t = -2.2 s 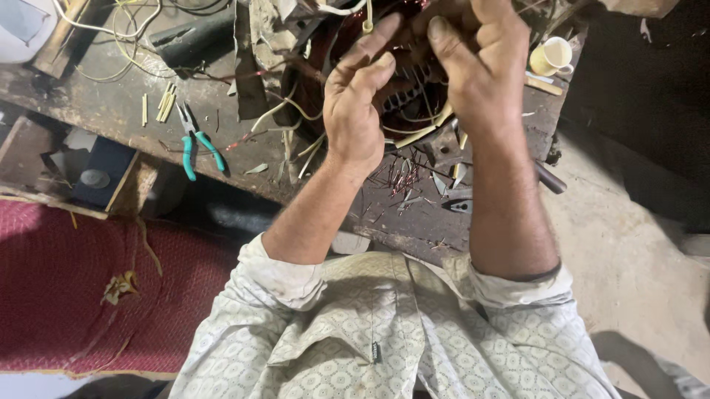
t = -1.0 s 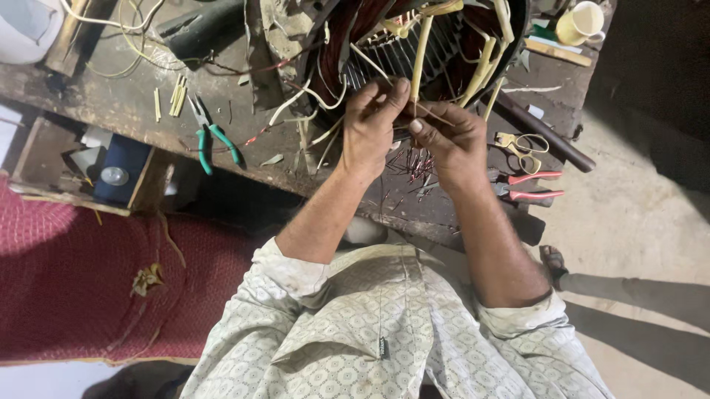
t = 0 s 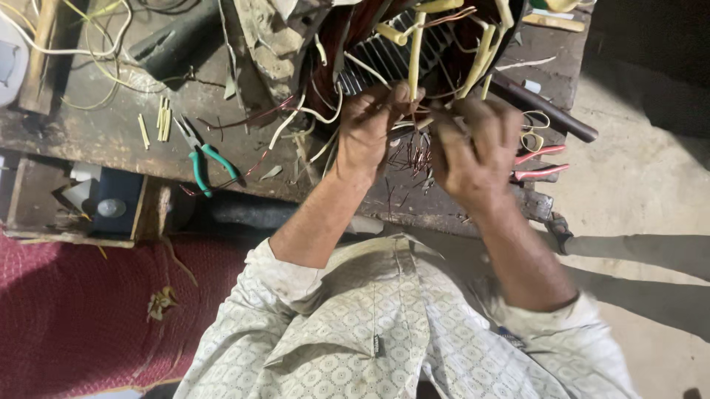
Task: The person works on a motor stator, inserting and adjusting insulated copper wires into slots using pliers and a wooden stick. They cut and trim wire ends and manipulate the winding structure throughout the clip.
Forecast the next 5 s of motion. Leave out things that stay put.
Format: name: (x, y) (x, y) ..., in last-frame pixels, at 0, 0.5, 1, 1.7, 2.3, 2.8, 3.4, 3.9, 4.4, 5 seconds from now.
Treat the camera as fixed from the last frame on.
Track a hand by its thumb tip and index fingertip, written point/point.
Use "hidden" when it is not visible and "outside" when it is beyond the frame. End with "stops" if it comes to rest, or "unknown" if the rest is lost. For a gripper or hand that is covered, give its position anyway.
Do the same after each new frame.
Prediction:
yellow-sleeved copper wire lead: (416, 58) (415, 56) (414, 55) (418, 56) (418, 58) (416, 50) (426, 33) stops
yellow-sleeved copper wire lead: (390, 33) (390, 33) (390, 33) (390, 33) (390, 33) (390, 33) (390, 33) (410, 38) (405, 51) (425, 50)
left hand: (401, 92)/(411, 96) (402, 92)/(412, 91) (400, 92)/(409, 89) (404, 91)/(414, 91) (403, 89)/(413, 88) (405, 92)/(411, 98) (359, 91)/(382, 79) (355, 86)/(380, 87) (393, 94)/(406, 94) (411, 92)/(418, 90)
right hand: (435, 122)/(444, 106) (423, 109)/(423, 96) (419, 101)/(423, 93) (423, 105)/(427, 110) (422, 109)/(424, 106) (431, 108)/(435, 116) outside (424, 104)/(420, 88) (419, 121)/(414, 108) (481, 94)/(461, 101)

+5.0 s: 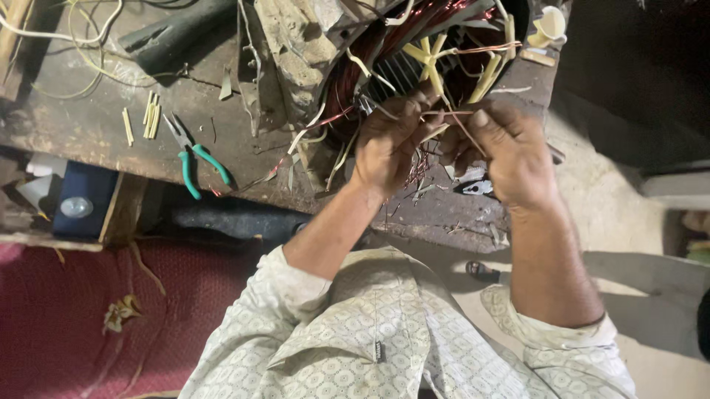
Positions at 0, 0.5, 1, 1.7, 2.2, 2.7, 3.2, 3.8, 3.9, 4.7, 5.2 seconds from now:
left hand: (412, 109)/(418, 107) (416, 106)/(424, 105) (419, 106)/(431, 99) (427, 105)/(435, 94) (426, 106)/(432, 95) (430, 102)/(435, 97) (429, 102)/(433, 97) (428, 104)/(431, 95) (428, 104)/(430, 96) (405, 126)/(413, 111) (353, 126)/(397, 124)
right hand: (478, 116)/(458, 121) (446, 128)/(434, 126) (440, 102)/(434, 114) (444, 107)/(446, 105) (452, 116)/(459, 105) (478, 115)/(480, 104) (454, 115)/(454, 105) (453, 114)/(447, 115) (468, 112)/(460, 108) (472, 112)/(484, 75) (451, 80)/(442, 60)

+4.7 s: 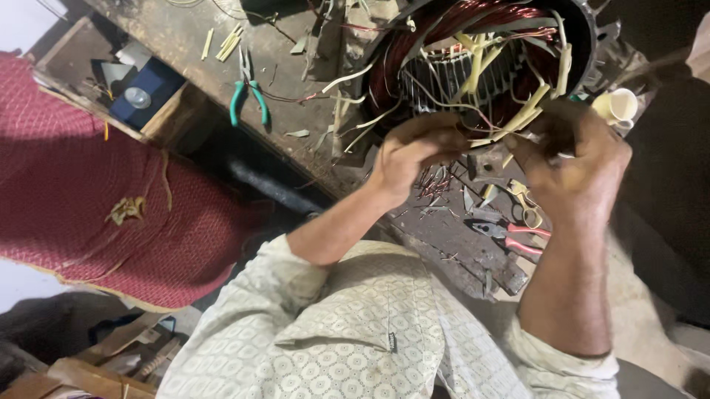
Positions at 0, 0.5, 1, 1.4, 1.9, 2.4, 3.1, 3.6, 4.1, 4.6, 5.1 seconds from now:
yellow-sleeved copper wire lead: (464, 42) (467, 54) (447, 80) (449, 85) (451, 80) (449, 83) (449, 80) (450, 82) (449, 82) (447, 84) (428, 87)
left hand: (438, 131)/(453, 122) (391, 111)/(432, 127) (439, 126)/(458, 132) (441, 128)/(459, 135) (448, 120)/(470, 131) (449, 127)/(465, 127) (450, 129)/(460, 118) (449, 131)/(456, 120) (447, 132)/(456, 123) (444, 131)/(454, 124) (431, 129)/(441, 130)
right hand: (506, 139)/(531, 109) (490, 82)/(491, 66) (459, 154)/(464, 140) (464, 160)/(462, 150) (481, 130)/(469, 135) (509, 135)/(501, 135) (468, 138)/(469, 131) (459, 151)/(481, 140) (463, 153)/(483, 144) (469, 155)/(479, 157) (448, 181)/(441, 184)

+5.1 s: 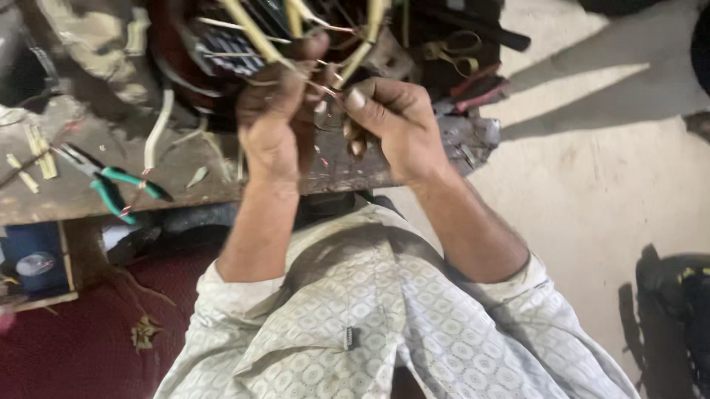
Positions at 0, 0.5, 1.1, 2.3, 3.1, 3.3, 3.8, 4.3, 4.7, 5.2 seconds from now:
red-handled pliers: (470, 93) (451, 99) (451, 98) (391, 96) (386, 99) (383, 118) (380, 109) (380, 95) (375, 124) (373, 108)
yellow-sleeved copper wire lead: (253, 31) (258, 23) (259, 17) (251, 20) (256, 35) (257, 30) (257, 37) (256, 43) (261, 38) (254, 45)
left hand: (296, 76)/(307, 67) (259, 91)/(294, 66) (275, 63)/(293, 48) (294, 66)/(309, 59) (293, 71)/(303, 65) (296, 70)/(305, 69) (287, 81)/(296, 75) (287, 83)/(292, 75) (289, 83)/(296, 75) (278, 89)/(284, 84)
right hand: (359, 108)/(355, 114) (483, 105)/(478, 92) (472, 144)/(450, 112) (406, 127)/(415, 105) (408, 132)/(421, 95) (413, 157)/(404, 96) (407, 136)/(408, 99) (402, 123)/(421, 87) (401, 153)/(394, 122) (402, 131)/(410, 110)

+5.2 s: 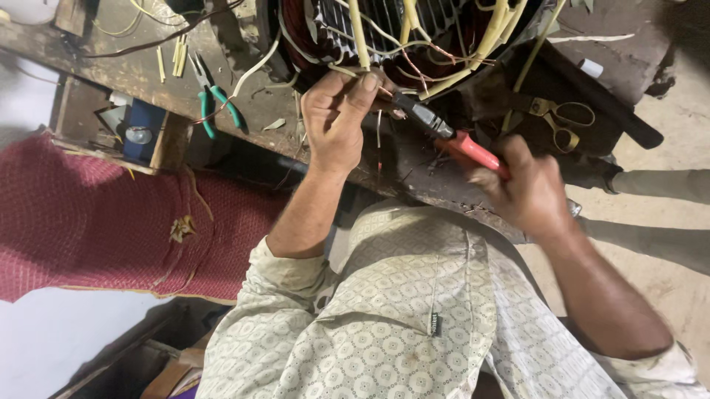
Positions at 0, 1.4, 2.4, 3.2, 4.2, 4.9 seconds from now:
red-handled pliers: (453, 137) (495, 100) (478, 121) (484, 117) (480, 132) (492, 142)
yellow-sleeved copper wire lead: (412, 14) outside (392, 18) (392, 19) (391, 23) (353, 16)
yellow-sleeved copper wire lead: (358, 35) (330, 33) stops
left hand: (370, 83)/(379, 81) (417, 45)/(431, 44) (402, 64)/(409, 57) (401, 65)/(408, 55) (397, 72)/(400, 64) (369, 73)/(362, 43)
right hand: (472, 171)/(490, 156) (510, 142)/(518, 103) (483, 156)/(508, 127) (487, 152)/(527, 128) (495, 161)/(520, 147) (494, 189)/(490, 166)

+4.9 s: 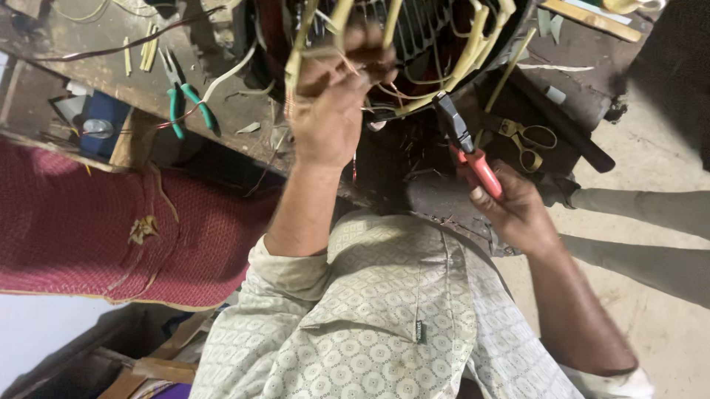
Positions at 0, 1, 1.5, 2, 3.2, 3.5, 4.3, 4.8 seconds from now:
red-handled pliers: (469, 151) (443, 150) (434, 149) (434, 145) (479, 135) (444, 168) (457, 154) (458, 150)
yellow-sleeved copper wire lead: (392, 22) (387, 39) (385, 34) (387, 39) outside (428, 2) outside outside
yellow-sleeved copper wire lead: (343, 17) (369, 8) stops
left hand: (356, 76)/(350, 45) (384, 70)/(387, 63) (376, 62)/(390, 62) (387, 65)/(397, 73) (396, 70)/(407, 69) (395, 72)/(403, 77) stops
right hand: (471, 196)/(467, 174) (451, 192)/(459, 171) (442, 187)/(449, 167) (438, 195)/(472, 136) (486, 166)/(528, 145) (450, 207)/(473, 177) (466, 194)/(494, 168) (467, 192)/(508, 153)

